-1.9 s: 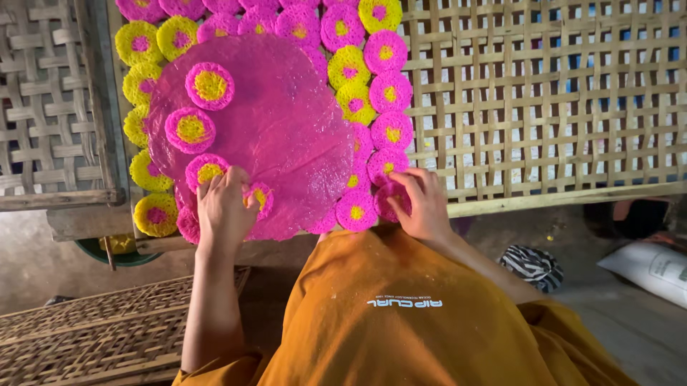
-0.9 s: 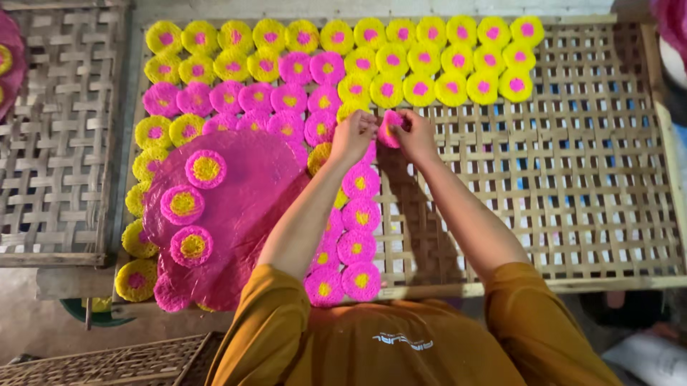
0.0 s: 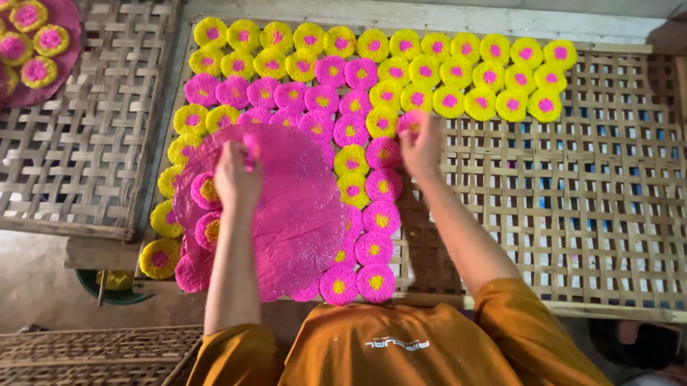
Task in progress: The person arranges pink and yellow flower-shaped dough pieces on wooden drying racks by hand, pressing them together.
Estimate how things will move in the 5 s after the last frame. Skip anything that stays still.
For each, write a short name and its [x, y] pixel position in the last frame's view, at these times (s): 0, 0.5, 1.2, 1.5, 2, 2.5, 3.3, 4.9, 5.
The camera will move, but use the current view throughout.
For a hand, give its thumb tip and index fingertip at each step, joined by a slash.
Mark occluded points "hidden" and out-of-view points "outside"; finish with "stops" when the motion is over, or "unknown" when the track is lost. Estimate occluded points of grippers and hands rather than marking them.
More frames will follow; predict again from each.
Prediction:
round pink plastic sheet: [261, 209] [261, 209] [261, 209] [261, 209] [261, 209] [261, 209] [267, 207] outside outside
pink dough flower: [249, 150] [411, 155] [425, 153] stops
pink dough flower: [207, 190] [223, 178] [284, 161] [400, 189] [421, 181] [429, 186] stops
pink dough flower: [211, 231] [211, 231] [211, 231] [211, 231] [225, 222] [340, 239] [419, 218] [443, 230] [443, 230]
left hand: [254, 157]/[244, 152] [244, 172]/[215, 159] [290, 167]/[274, 145] [314, 203]/[307, 181] [219, 229]/[215, 212] [334, 258]/[322, 243] [200, 215]/[184, 193] [448, 260]/[426, 235] [449, 262]/[428, 237]
right hand: [403, 128]/[413, 109] [418, 153]/[414, 145] [378, 172]/[371, 163] [405, 185]/[405, 172] [425, 183]/[435, 164] [348, 240]/[337, 236] [418, 216]/[434, 197] outside outside

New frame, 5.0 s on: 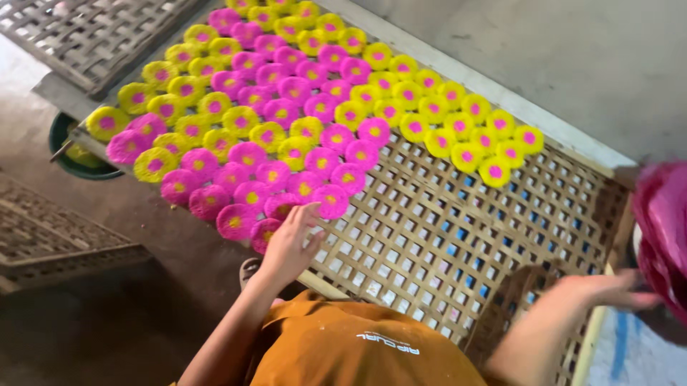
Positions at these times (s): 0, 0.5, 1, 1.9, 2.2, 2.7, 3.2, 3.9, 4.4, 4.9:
left hand: [324, 233]/[317, 202] [236, 218]/[233, 187] [100, 149]/[95, 123] outside outside outside outside outside outside outside
right hand: [630, 269]/[646, 278] [397, 186]/[412, 175] [300, 124]/[306, 117] outside outside outside outside outside [206, 9]/outside outside

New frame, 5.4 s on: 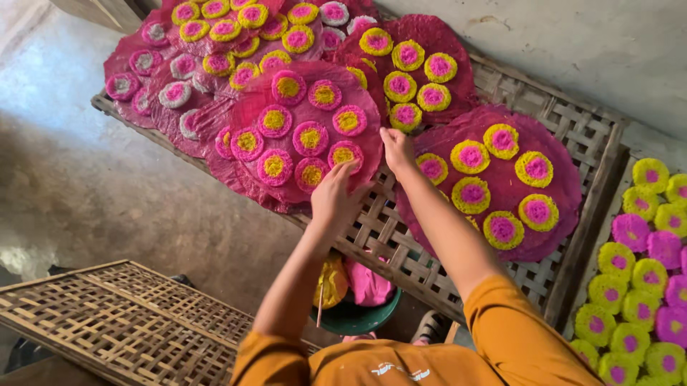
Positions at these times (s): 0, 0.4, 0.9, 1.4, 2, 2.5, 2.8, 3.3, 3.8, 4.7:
pink plastic sheet with yellow dough flowers: [492, 184] [492, 184] [492, 184] [492, 184] [509, 315] outside outside hidden hidden hidden
light pink plastic sheet: [303, 131] [305, 121] [487, 156] [504, 184] [503, 204] [661, 324] outside outside stops
dark pink plastic sheet: [281, 199] [296, 193] [459, 241] [474, 251] [464, 258] [585, 375] outside [585, 321] stops
pink dough flower: [349, 120] [351, 111] [537, 151] [569, 197] [576, 218] outside outside outside outside outside
pink dough flower: [345, 158] [343, 147] [516, 198] [543, 232] [541, 255] outside outside outside outside outside
pink dough flower: [324, 95] [327, 85] [502, 110] [547, 157] [554, 176] outside outside outside stops
pink dough flower: [288, 87] [289, 77] [463, 107] [507, 138] [516, 159] [684, 263] outside outside stops
pink dough flower: [275, 120] [276, 111] [446, 152] [479, 164] [482, 181] [638, 283] outside outside stops
pink dough flower: [247, 143] [247, 134] [414, 168] [435, 170] [438, 171] [558, 243] [622, 292] [590, 259] stops
pink dough flower: [310, 138] [310, 129] [482, 175] [513, 199] [516, 221] outside outside outside outside outside
pink dough flower: [274, 166] [274, 156] [431, 194] [457, 209] [455, 220] [584, 331] [648, 377] [627, 335] stops
pink dough flower: [311, 175] [312, 166] [469, 214] [500, 236] [496, 258] outside outside outside outside outside
left hand: [357, 181]/[345, 161] [277, 175]/[261, 172] [415, 216]/[397, 190] [448, 203]/[430, 182] [450, 180]/[448, 169] [648, 322]/[654, 296] outside outside outside outside
right hand: [380, 130]/[383, 131] [365, 113]/[370, 115] [572, 169]/[574, 157] [583, 197]/[599, 196] [611, 223]/[610, 214] outside outside outside outside outside

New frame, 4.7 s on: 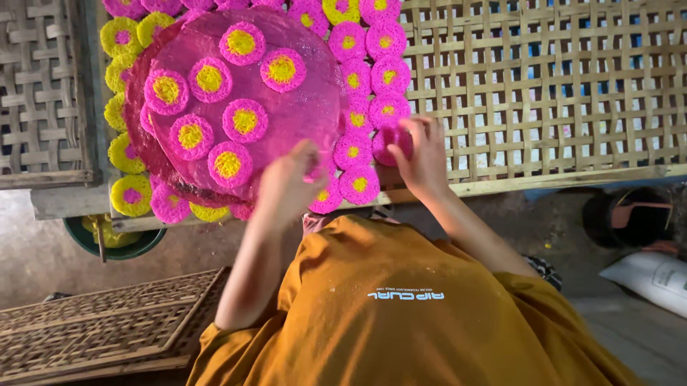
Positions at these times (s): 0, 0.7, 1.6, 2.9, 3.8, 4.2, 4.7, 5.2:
pink dough flower: [317, 166] [379, 183] [387, 169] stops
pink dough flower: [282, 70] [282, 70] [343, 70] outside stops
pink dough flower: [242, 43] [242, 43] [242, 43] [253, 42] [393, 28] [433, 6] outside outside
pink dough flower: [209, 79] [209, 79] [209, 79] [209, 79] [217, 75] [217, 80] [233, 73] [453, 13]
left hand: [330, 167]/[319, 159] [331, 134]/[318, 118] [338, 64]/[326, 53] [247, 35]/[222, 22] [229, 69]/[198, 60] [218, 73]/[196, 61] [233, 70]/[221, 51] [265, 19]/[256, 13]
right hand: [392, 146]/[396, 128] [385, 173]/[385, 158] [372, 81]/[363, 79] outside [400, 22]/outside outside outside [451, 7]/[446, 2]

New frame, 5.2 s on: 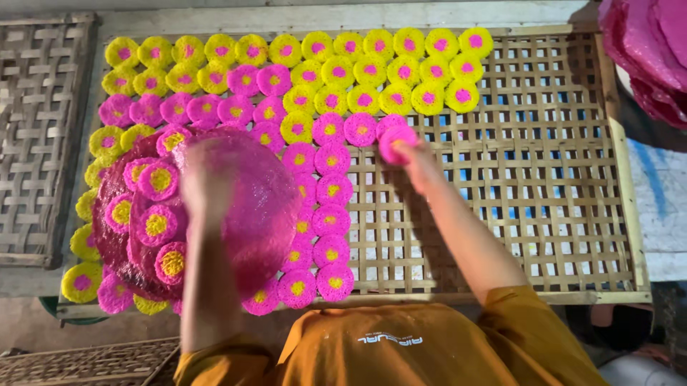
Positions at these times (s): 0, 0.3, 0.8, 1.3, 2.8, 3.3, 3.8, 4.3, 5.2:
light pink plastic sheet: [220, 209] [220, 209] [220, 209] [220, 209] [209, 200] [246, 204] [247, 208] [255, 213] [283, 207]
pink dough flower: [398, 144] [423, 128] stops
pink dough flower: [159, 180] [161, 178] [165, 178] [370, 147] [448, 117] [454, 119] stops
pink dough flower: [205, 229] [205, 229] [205, 229] [205, 229] [230, 193] [237, 213] [252, 227] [364, 162] [366, 154]
pink dough flower: [157, 225] [157, 225] [157, 225] [157, 225] [157, 225] [157, 225] [157, 225] [208, 203] [282, 193]
left hand: [222, 156]/[216, 149] [165, 183]/[143, 184] [162, 183]/[147, 169] [380, 168]/[367, 142] [215, 196]/[224, 197] [220, 203]/[206, 191] [254, 234]/[246, 222] [206, 211]/[177, 203] [251, 198]/[252, 195]
right hand: [392, 143]/[391, 137] [421, 129]/[429, 116] [433, 127]/[443, 112] [394, 136]/[382, 131] [455, 119]/[470, 105] [357, 172]/[355, 163] [276, 234]/[268, 217] [363, 160]/[366, 151] [283, 191]/[282, 182]

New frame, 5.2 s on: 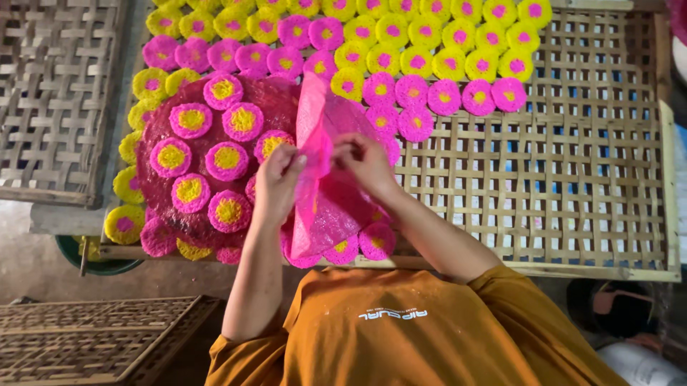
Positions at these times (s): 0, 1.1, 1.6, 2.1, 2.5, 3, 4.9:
light pink plastic sheet: [327, 172] [301, 169] [343, 159] [334, 154] [324, 156] [331, 159] hidden
pink dough flower: [317, 159] [444, 129] [435, 130] stops
pink dough flower: hidden [259, 197] [359, 171] [460, 133] [467, 127] [473, 128] [473, 128]
left hand: [303, 157]/[304, 154] [231, 192]/[224, 198] [336, 182]/[340, 161] [305, 177]/[308, 158] [290, 185]/[287, 167] [296, 188]/[291, 170] [248, 143]/[224, 130]
right hand: [333, 153]/[331, 144] [451, 125]/[459, 113] [374, 178]/[368, 169] [477, 125]/[468, 126] [477, 121]/[486, 116] [477, 95]/[468, 84] [625, 87]/[647, 76]

